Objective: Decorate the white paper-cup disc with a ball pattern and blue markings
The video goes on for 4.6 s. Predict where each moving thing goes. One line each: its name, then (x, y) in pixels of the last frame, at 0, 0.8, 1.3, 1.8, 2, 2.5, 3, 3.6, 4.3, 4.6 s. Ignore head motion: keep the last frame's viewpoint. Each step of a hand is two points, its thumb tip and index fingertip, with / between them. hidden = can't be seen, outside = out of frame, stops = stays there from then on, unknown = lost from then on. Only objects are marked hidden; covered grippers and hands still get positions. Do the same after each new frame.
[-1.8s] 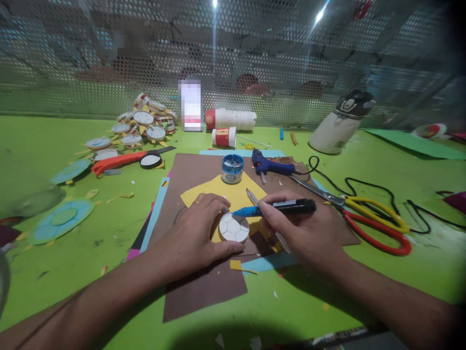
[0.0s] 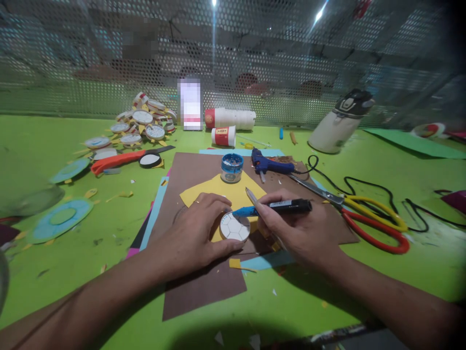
black marker with blue tip: (273, 208) (278, 209) (273, 210) (273, 212) (273, 211) (275, 211) (272, 213) (283, 210) (277, 211) (274, 212)

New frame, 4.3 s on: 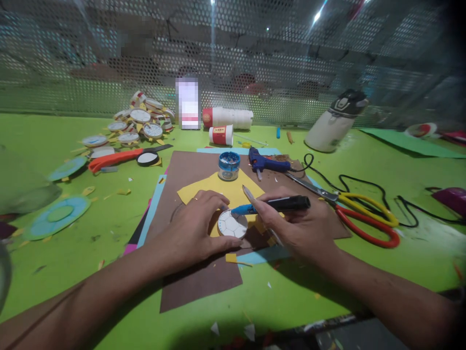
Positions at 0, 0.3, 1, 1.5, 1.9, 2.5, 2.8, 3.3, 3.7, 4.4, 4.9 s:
black marker with blue tip: (271, 206) (269, 207) (263, 206) (282, 194) (306, 171) (240, 142) (233, 157) (260, 129) (282, 155) (263, 201) (257, 204)
white paper-cup disc with ball pattern: (232, 225) (232, 225) (232, 224) (230, 219) (228, 218) (227, 221) (227, 226) (228, 215) (228, 221) (229, 224) (230, 224)
left hand: (236, 240)/(228, 214) (241, 241)/(229, 214) (240, 240)/(229, 214) (235, 236)/(226, 212) (231, 233)/(224, 204) (230, 233)/(230, 214) (225, 235)/(228, 213) (213, 217)/(228, 207) (230, 240)/(224, 212) (231, 241)/(228, 209) (232, 241)/(228, 213)
right hand: (252, 203)/(256, 210) (251, 205)/(253, 209) (245, 205)/(253, 213) (270, 186)/(267, 192) (300, 156)/(288, 173) (231, 137)/(232, 137) (226, 148)/(228, 146) (251, 119)/(257, 134) (286, 136)/(281, 160) (250, 196)/(252, 201) (245, 205)/(244, 208)

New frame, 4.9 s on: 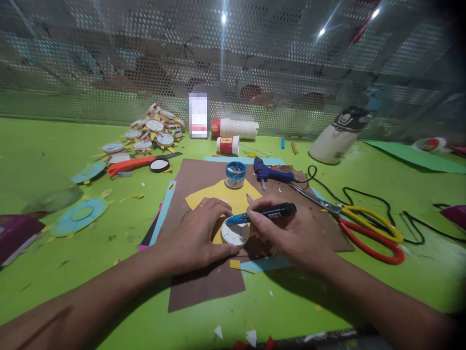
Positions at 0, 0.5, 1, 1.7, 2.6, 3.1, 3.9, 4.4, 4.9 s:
black marker with blue tip: (261, 214) (260, 215) (259, 212) (262, 211) (267, 211) (262, 212) (273, 208) (265, 211) (263, 212)
right hand: (250, 214)/(249, 216) (249, 214)/(248, 218) (246, 210)/(250, 214) (249, 208)/(252, 213) (251, 207)/(256, 215) (248, 210)/(253, 216) (256, 203)/(263, 220) (250, 208)/(257, 219) (247, 210)/(255, 221)

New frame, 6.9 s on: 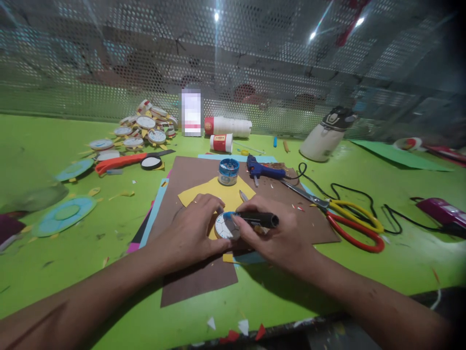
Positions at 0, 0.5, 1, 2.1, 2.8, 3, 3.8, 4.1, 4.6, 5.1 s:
black marker with blue tip: (250, 218) (273, 197) (262, 198) (252, 203) (260, 201) (255, 203) (252, 203) (253, 207) (264, 200) (284, 190)
left hand: (230, 240)/(223, 219) (236, 245)/(223, 215) (228, 237)/(231, 214) (230, 237)/(227, 215) (231, 239)/(225, 214) (230, 237)/(224, 215) (230, 237)/(224, 217) (229, 238)/(223, 218) (231, 237)/(224, 215) (230, 242)/(227, 206)
right hand: (236, 217)/(238, 220) (260, 188)/(257, 195) (253, 200)/(250, 198) (242, 208)/(240, 211) (246, 201)/(247, 211) (241, 205)/(244, 215) (239, 206)/(243, 218) (238, 209)/(243, 218) (247, 199)/(251, 212) (274, 176)/(269, 180)

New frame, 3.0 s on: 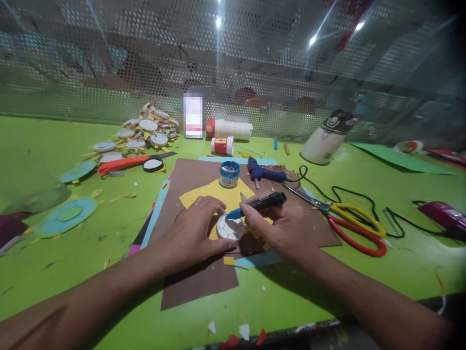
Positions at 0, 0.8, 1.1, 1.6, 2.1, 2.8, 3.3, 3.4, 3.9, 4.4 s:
black marker with blue tip: (256, 206) (253, 206) (254, 210) (265, 203) (285, 192) (255, 141) (239, 160) (242, 157) (254, 147) (260, 198)
left hand: (231, 239)/(225, 217) (230, 240)/(225, 219) (230, 240)/(223, 220) (232, 240)/(224, 217) (231, 244)/(228, 209) (226, 241)/(228, 217) stops
right hand: (242, 207)/(244, 218) (239, 209)/(243, 221) (239, 211)/(244, 221) (248, 202)/(252, 215) (275, 179)/(270, 183) (249, 134)/(252, 144) (230, 157)/(232, 159) (231, 157)/(234, 158) (248, 142)/(251, 148) (257, 185)/(261, 205)

